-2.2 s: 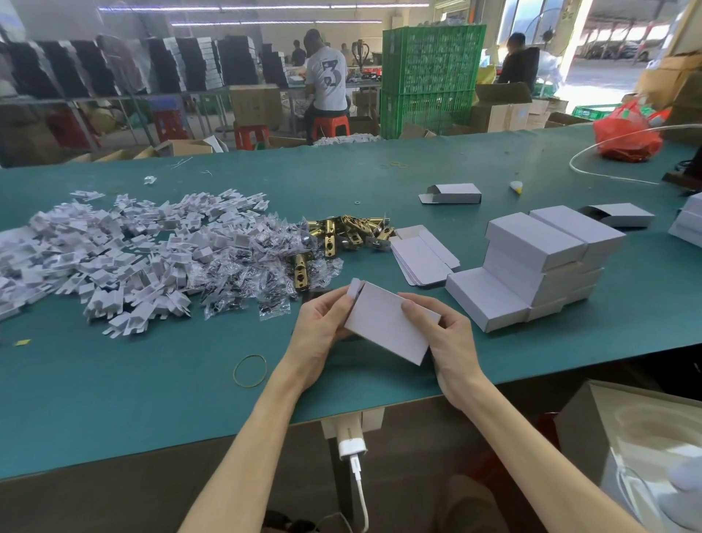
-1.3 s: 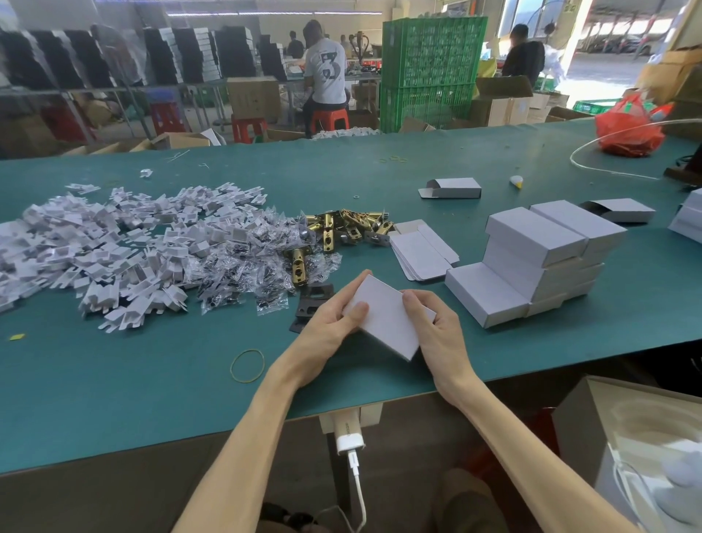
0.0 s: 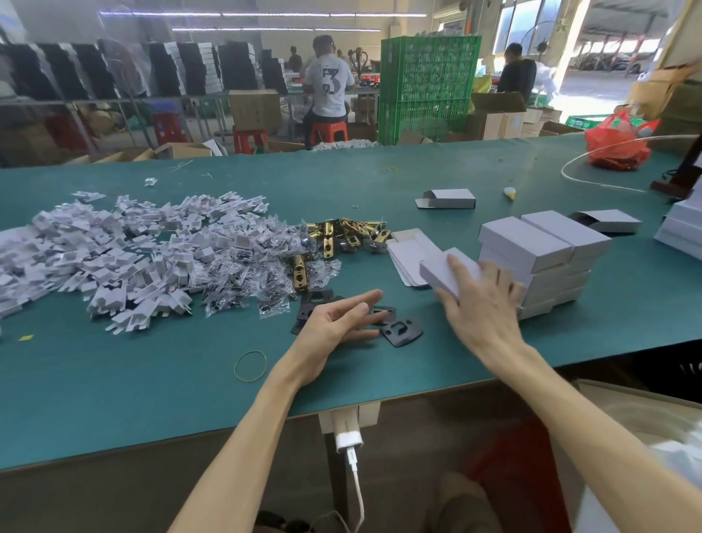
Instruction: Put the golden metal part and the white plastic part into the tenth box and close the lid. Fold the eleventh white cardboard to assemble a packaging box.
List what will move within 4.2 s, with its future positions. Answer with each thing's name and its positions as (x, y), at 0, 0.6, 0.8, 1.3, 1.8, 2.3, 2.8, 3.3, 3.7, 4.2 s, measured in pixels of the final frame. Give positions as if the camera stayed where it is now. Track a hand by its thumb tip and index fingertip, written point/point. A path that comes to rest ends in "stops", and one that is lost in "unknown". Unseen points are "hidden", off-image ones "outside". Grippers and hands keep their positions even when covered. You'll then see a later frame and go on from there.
white cardboard box: (450, 271) (475, 283) (486, 284) stops
white folding cardboard box: (412, 257) (412, 257) (412, 257) (406, 254) (410, 220) (358, 272) (340, 289) (328, 290) (322, 291) (320, 290)
left hand: (366, 305)/(377, 291) (367, 312)/(379, 300) (365, 311)/(378, 302) (368, 311)/(379, 301) (361, 308)/(375, 300) (340, 283)/(344, 272) unknown
right hand: (442, 285)/(456, 253) (478, 294)/(466, 272) (439, 286)/(428, 274) (427, 274)/(415, 269) (440, 212)/(435, 217) (418, 290)/(412, 293) (386, 313)/(382, 309) (372, 312)/(375, 304) (370, 309)/(374, 305) (365, 311)/(367, 310)

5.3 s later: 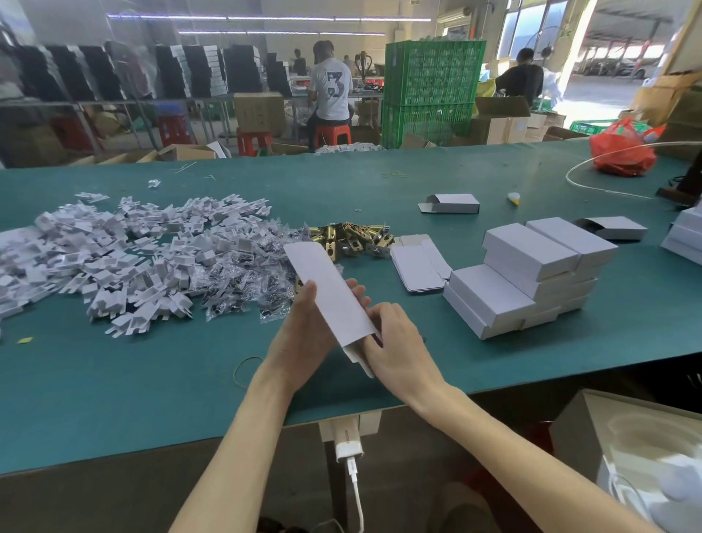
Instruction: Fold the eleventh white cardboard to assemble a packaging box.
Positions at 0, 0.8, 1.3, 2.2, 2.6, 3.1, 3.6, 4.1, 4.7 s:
white folding cardboard box: (332, 301) (348, 311) (362, 317) (376, 332) (379, 337) (382, 339) (382, 341) (376, 352) (354, 297)
left hand: (319, 279)/(352, 284) (336, 292)/(345, 288) (347, 304)/(358, 301) (359, 307)/(365, 292) (360, 303)/(363, 285) (361, 308)/(365, 288) (359, 308)/(364, 296) (369, 308)/(361, 311) (318, 289)/(322, 269)
right hand: (355, 322)/(365, 324) (356, 320)/(364, 300) (381, 313)/(375, 330) (386, 308)/(391, 285) (390, 312)/(392, 299) (391, 314)/(391, 302) (390, 313)/(391, 302) (381, 313)/(390, 307) (390, 308)/(391, 302)

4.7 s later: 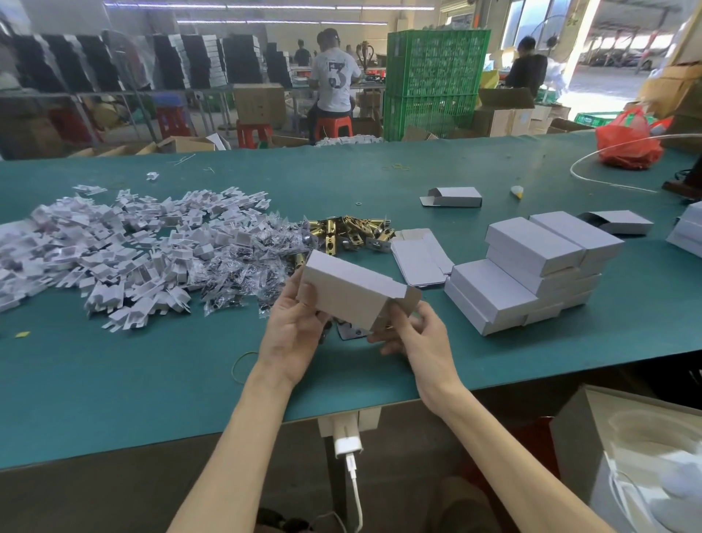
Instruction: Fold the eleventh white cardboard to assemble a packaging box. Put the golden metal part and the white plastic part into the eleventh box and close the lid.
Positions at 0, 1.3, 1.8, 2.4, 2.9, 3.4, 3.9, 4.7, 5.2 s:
white folding cardboard box: (353, 292) (375, 305) (372, 309) (376, 305) (380, 304) (372, 301) (373, 308) (361, 295) (272, 275)
left hand: (317, 284)/(321, 264) (327, 293)/(337, 277) (325, 286)/(332, 280) (325, 287)/(336, 277) (350, 300)/(341, 267) (331, 291)/(333, 269) (344, 295)/(349, 282) (374, 314)/(366, 292) (283, 277)/(289, 283)
right hand: (390, 303)/(391, 297) (388, 318)/(387, 307) (389, 311)/(386, 310) (396, 307)/(390, 306) (397, 307)/(393, 305) (364, 320)/(372, 301) (350, 336)/(387, 282) (383, 309)/(386, 283) (349, 304)/(341, 282)

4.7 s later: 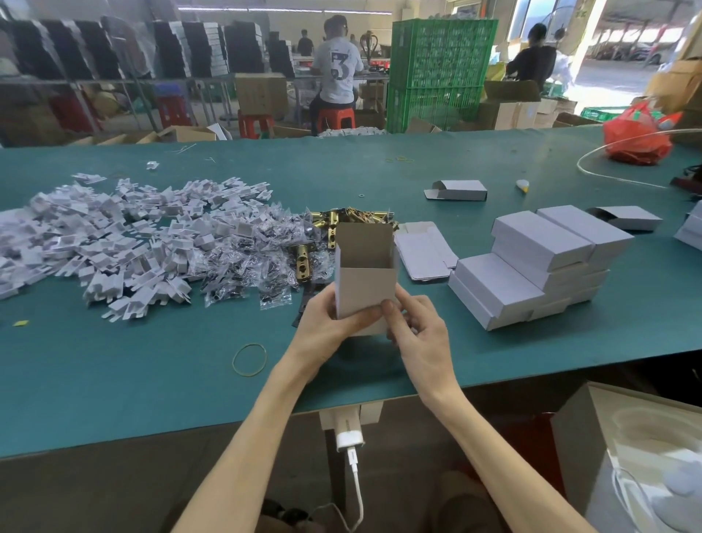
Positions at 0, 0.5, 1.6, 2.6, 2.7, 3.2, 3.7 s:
white folding cardboard box: (365, 288) (274, 267) (267, 268) (353, 280) (355, 284) (359, 288) (357, 300)
golden metal latch: (303, 263) hidden hidden (343, 214) (343, 235) (356, 248) hidden
left hand: (378, 307)/(370, 285) (285, 269)/(291, 275) (275, 268)/(276, 274) (363, 295)/(347, 272) (365, 298)/(351, 274) (369, 304)/(356, 277) (370, 305)/(355, 286)
right hand: (387, 302)/(390, 276) (352, 297)/(344, 275) (307, 284)/(307, 258) (341, 181)/(354, 175) (332, 201)/(348, 194) (341, 229)/(354, 221) (324, 263)/(338, 262)

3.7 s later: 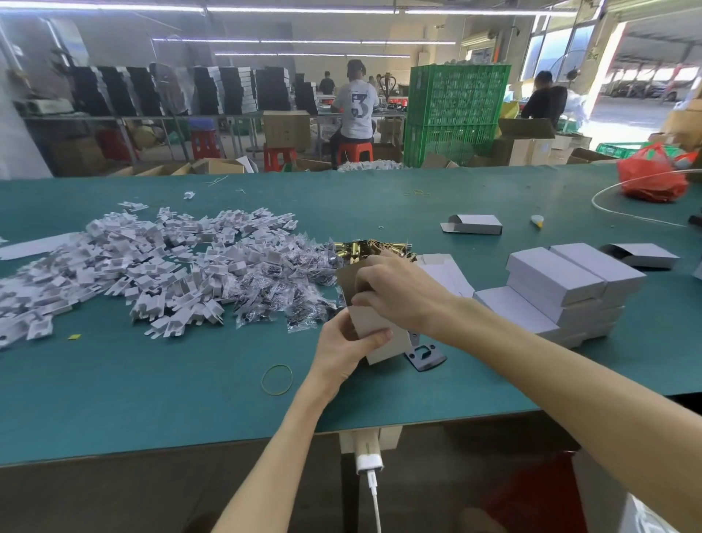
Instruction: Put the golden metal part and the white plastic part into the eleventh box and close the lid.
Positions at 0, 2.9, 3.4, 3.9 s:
white plastic part: hidden (199, 319) (211, 320) (381, 254)
right hand: (350, 292)/(362, 291) (185, 356)/(191, 328) (203, 336)/(219, 325) (368, 263)/(371, 252)

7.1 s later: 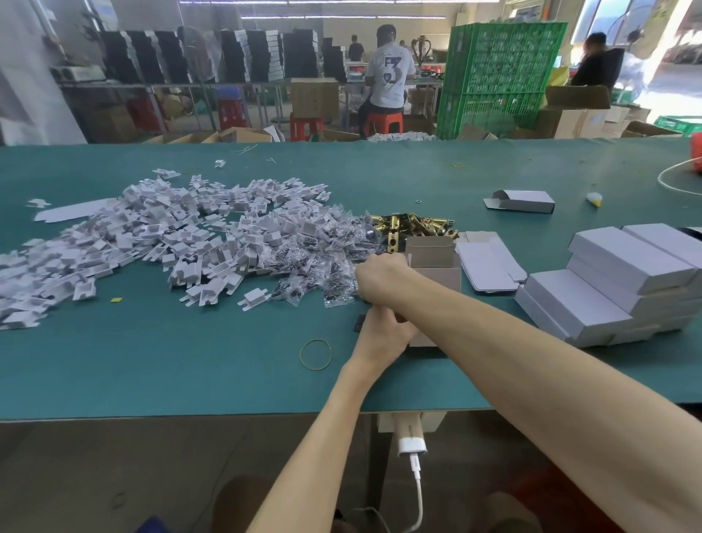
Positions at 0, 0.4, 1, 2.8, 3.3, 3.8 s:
white plastic part: (254, 298) (254, 298) (254, 298) (254, 298) (248, 324) (359, 240)

